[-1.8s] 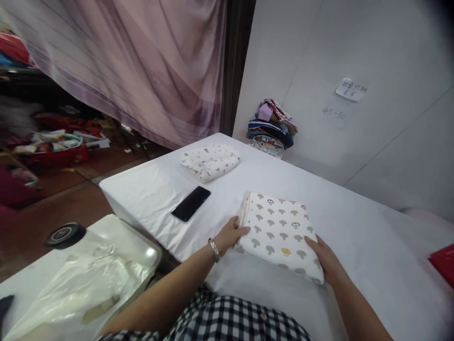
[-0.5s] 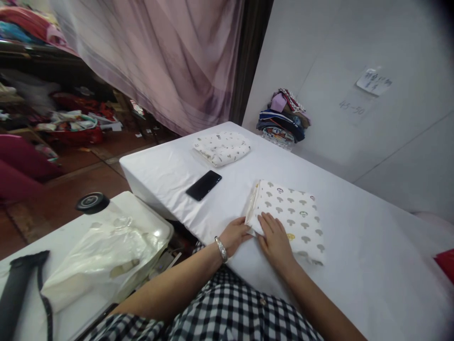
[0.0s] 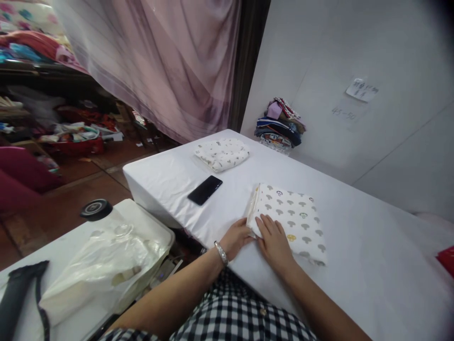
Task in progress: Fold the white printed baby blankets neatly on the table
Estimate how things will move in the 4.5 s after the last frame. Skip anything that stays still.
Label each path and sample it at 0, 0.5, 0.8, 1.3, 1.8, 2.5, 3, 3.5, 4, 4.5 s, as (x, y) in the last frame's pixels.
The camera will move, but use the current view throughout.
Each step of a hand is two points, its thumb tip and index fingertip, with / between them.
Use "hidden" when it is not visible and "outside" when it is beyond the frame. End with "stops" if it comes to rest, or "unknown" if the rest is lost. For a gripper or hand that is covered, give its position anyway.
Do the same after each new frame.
right hand: (263, 236)/(256, 219) (268, 214)/(269, 198) (261, 195)/(265, 185) (259, 192)/(261, 185) (255, 192)/(256, 185) (274, 197)/(277, 188) (293, 203)/(296, 195) (302, 202)/(306, 196) (318, 231)/(321, 228) (315, 240)/(319, 231)

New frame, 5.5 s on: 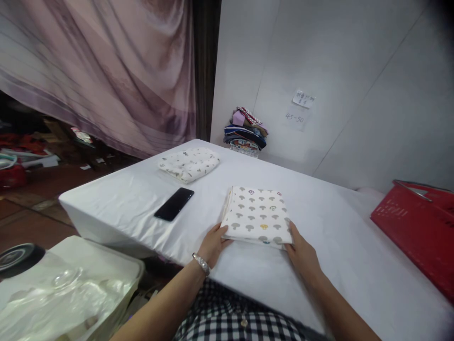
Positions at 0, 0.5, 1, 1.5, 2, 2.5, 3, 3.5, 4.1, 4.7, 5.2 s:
folded white mushroom-print baby blanket: (257, 215) (257, 215) (256, 216) (256, 216) (255, 215) (255, 217) (254, 214) (254, 214) (257, 217) (257, 217) (250, 224)
left hand: (228, 226)/(229, 222) (228, 226)/(229, 221) (227, 226)/(228, 221) (227, 226)/(229, 221) (226, 225)/(228, 221) (226, 226)/(227, 221) (226, 226)/(226, 220) (226, 226)/(226, 220) (227, 226)/(227, 221) (228, 214)/(228, 215) (217, 218)/(216, 217)
right hand: (288, 242)/(290, 222) (287, 243)/(290, 224) (291, 247)/(291, 226) (285, 245)/(287, 221) (263, 241)/(262, 221) (228, 207)/(231, 193) (225, 205)/(228, 193) (232, 198)/(235, 188) (282, 196)/(285, 194) (279, 213)/(274, 216) (276, 225)/(271, 225)

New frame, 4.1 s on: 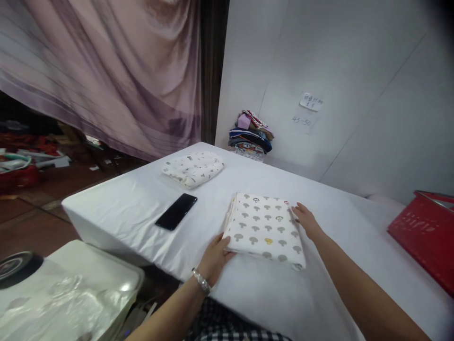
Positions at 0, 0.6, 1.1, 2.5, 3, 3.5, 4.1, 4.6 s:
folded white mushroom-print baby blanket: (263, 227) (263, 229) (256, 236) (275, 241) stops
left hand: (231, 237)/(232, 231) (232, 225)/(233, 226) (221, 230)/(220, 227) (239, 228)/(247, 241) (244, 231)/(248, 238) stops
right hand: (291, 205)/(293, 203) (288, 225)/(282, 227) (284, 239)/(278, 237) unknown

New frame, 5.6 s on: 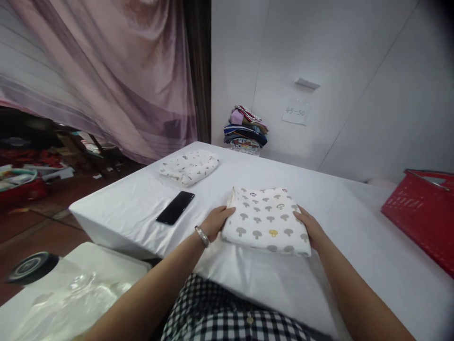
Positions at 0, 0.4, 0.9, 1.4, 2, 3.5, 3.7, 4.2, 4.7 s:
folded white mushroom-print baby blanket: (265, 220) (255, 205) (255, 207) stops
left hand: (238, 209)/(238, 210) (231, 200)/(233, 203) (231, 206)/(231, 208) stops
right hand: (293, 212)/(291, 203) (280, 198)/(283, 193) (280, 209)/(287, 202) (256, 222)/(257, 210) (228, 195)/(233, 185) (253, 189)/(257, 182) (259, 194)/(263, 187) (271, 194)/(277, 189) (278, 210)/(274, 213)

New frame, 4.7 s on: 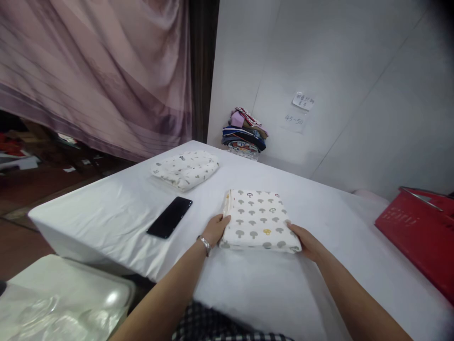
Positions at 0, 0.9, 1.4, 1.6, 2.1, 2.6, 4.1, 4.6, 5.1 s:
folded white mushroom-print baby blanket: (258, 221) (260, 223) (267, 230) (267, 233) (269, 234) (269, 236) (267, 241) (264, 242) (258, 227)
left hand: (233, 217)/(232, 221) (236, 217)/(232, 224) (245, 232)/(242, 230) (249, 241)/(246, 237) (250, 241)/(248, 238) (249, 242)/(247, 243) (228, 209)/(223, 205) (237, 220)/(219, 209) (232, 202)/(217, 192)
right hand: (285, 223)/(279, 225) (287, 229)/(281, 225) (296, 233)/(290, 227) (299, 235)/(298, 227) (257, 280)/(250, 251) (264, 275)/(253, 254) (275, 281)/(268, 254) (293, 228)/(294, 223) (288, 227)/(289, 219)

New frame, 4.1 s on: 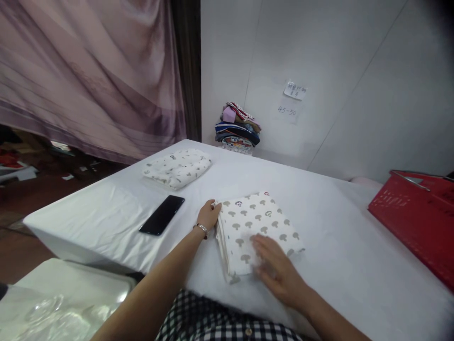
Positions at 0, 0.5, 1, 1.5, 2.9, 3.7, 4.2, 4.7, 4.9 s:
folded white mushroom-print baby blanket: (257, 232) (255, 233) (250, 219) (249, 223) (249, 222) (247, 213) (247, 218) (242, 212) (243, 212)
left hand: (220, 204)/(215, 201) (227, 213)/(211, 205) (223, 196)/(209, 188) (226, 208)/(212, 199) (224, 205)/(213, 198) (219, 204)/(214, 196) (224, 208)/(225, 201) (215, 204)/(212, 197) (216, 204)/(213, 198)
right hand: (262, 268)/(255, 243) (283, 218)/(286, 213) (278, 217)/(281, 210) (279, 215)/(275, 212) (275, 217)/(270, 213) (272, 206)/(270, 202) (269, 210)/(267, 208) (261, 206)/(262, 203) (262, 207)/(268, 200)

